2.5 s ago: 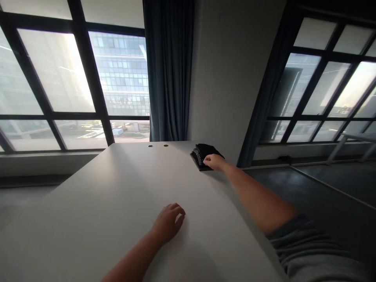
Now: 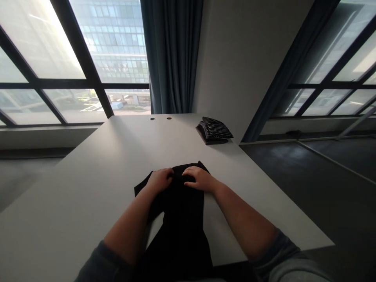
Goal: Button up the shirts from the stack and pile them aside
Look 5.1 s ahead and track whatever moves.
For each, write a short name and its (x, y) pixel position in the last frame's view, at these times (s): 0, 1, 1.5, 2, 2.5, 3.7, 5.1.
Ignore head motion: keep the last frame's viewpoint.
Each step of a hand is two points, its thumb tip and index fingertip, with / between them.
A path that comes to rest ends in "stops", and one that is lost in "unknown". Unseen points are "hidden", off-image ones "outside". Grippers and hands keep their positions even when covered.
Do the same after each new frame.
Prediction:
black shirt: (181, 215) (182, 221) (185, 219) (184, 220) (184, 221) (185, 224) (185, 220)
left hand: (170, 180)/(173, 177) (176, 177)/(177, 176) (177, 177)/(176, 179) (175, 177)/(176, 176) (180, 180)/(180, 179) stops

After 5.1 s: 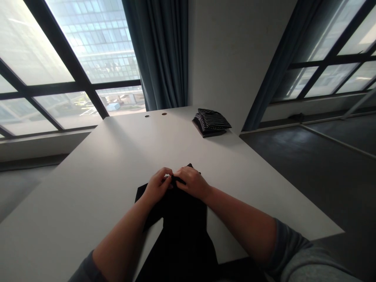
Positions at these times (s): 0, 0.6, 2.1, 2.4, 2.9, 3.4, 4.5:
left hand: (172, 177)/(173, 176) (171, 179)/(174, 178) (172, 181)/(175, 179) (171, 185)/(173, 186) (171, 181)/(176, 180) (174, 181)/(175, 180) (175, 182)/(176, 179)
right hand: (176, 181)/(174, 181) (179, 177)/(176, 177) (180, 179)/(176, 178) (179, 183)/(177, 183) (181, 180)/(178, 181) (181, 176)/(180, 173) (182, 170)/(183, 171)

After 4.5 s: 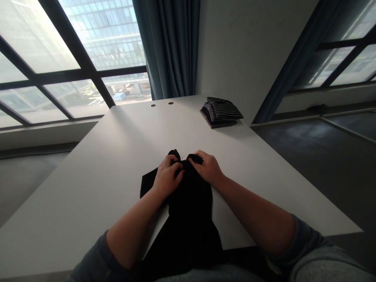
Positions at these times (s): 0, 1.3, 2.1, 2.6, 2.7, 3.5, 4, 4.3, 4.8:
black shirt: (187, 209) (187, 210) (188, 210) (188, 211) (188, 211) (187, 211) (185, 211) (185, 211) (171, 195)
left hand: (182, 171)/(183, 169) (185, 167)/(184, 172) (182, 170)/(182, 171) (180, 173)/(180, 172) (179, 173)/(179, 172) (177, 168)/(177, 168) (174, 168)/(175, 168) (176, 170)/(180, 168) (160, 163)/(160, 157)
right hand: (189, 159)/(190, 160) (186, 170)/(183, 170) (189, 171)/(185, 171) (189, 172)/(183, 171) (189, 172)/(184, 171) (189, 169)/(185, 167) (189, 171)/(182, 168) (189, 175)/(180, 171) (194, 157)/(193, 144)

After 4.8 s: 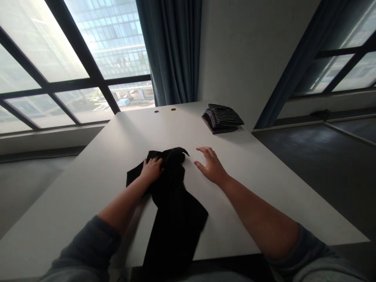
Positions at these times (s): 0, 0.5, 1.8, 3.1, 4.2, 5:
black shirt: (173, 200) (137, 160) (113, 150) stops
black shirt with white stripes: (224, 115) (224, 115) (218, 111) (190, 192) (189, 193) (185, 195)
left hand: (163, 168)/(163, 161) (152, 158)/(142, 153) (140, 163)/(140, 161) (147, 172)/(148, 173) (184, 168)/(184, 167) (187, 167)/(186, 161)
right hand: (195, 162)/(195, 150) (186, 179)/(182, 173) (220, 98)/(221, 102) (211, 150)/(209, 144) (193, 158)/(191, 157) (193, 166)/(193, 161)

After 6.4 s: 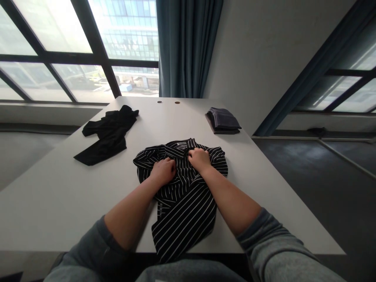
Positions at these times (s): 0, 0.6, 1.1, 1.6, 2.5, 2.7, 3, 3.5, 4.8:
left hand: (174, 168)/(174, 169) (183, 163)/(182, 164) (182, 163)/(182, 165) (185, 165)/(184, 167) (186, 165)/(187, 169) (184, 163)/(185, 167) (183, 163)/(185, 168) (181, 164)/(183, 168) (184, 165)/(184, 168)
right hand: (189, 155)/(189, 156) (186, 162)/(185, 162) (185, 162)/(184, 165) (189, 161)/(188, 162) (189, 159)/(191, 159) (187, 164)/(186, 163) (187, 164)/(184, 164) (188, 165)/(185, 168) (188, 168)/(187, 169)

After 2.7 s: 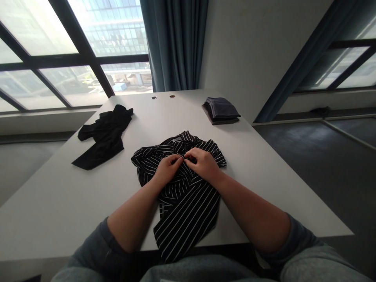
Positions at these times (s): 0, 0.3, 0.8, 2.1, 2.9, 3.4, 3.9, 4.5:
left hand: (183, 158)/(184, 162) (182, 159)/(185, 163) (180, 160)/(182, 163) (183, 161)/(183, 164) (168, 152)/(168, 153) (187, 165)/(188, 164) (182, 158)/(185, 161) (178, 160)/(178, 161)
right hand: (186, 160)/(185, 159) (186, 160)/(183, 160) (186, 161)/(184, 164) (187, 163)/(186, 165) (200, 143)/(201, 145) (194, 148)/(194, 147) (186, 160)/(185, 159) (186, 157)/(183, 160)

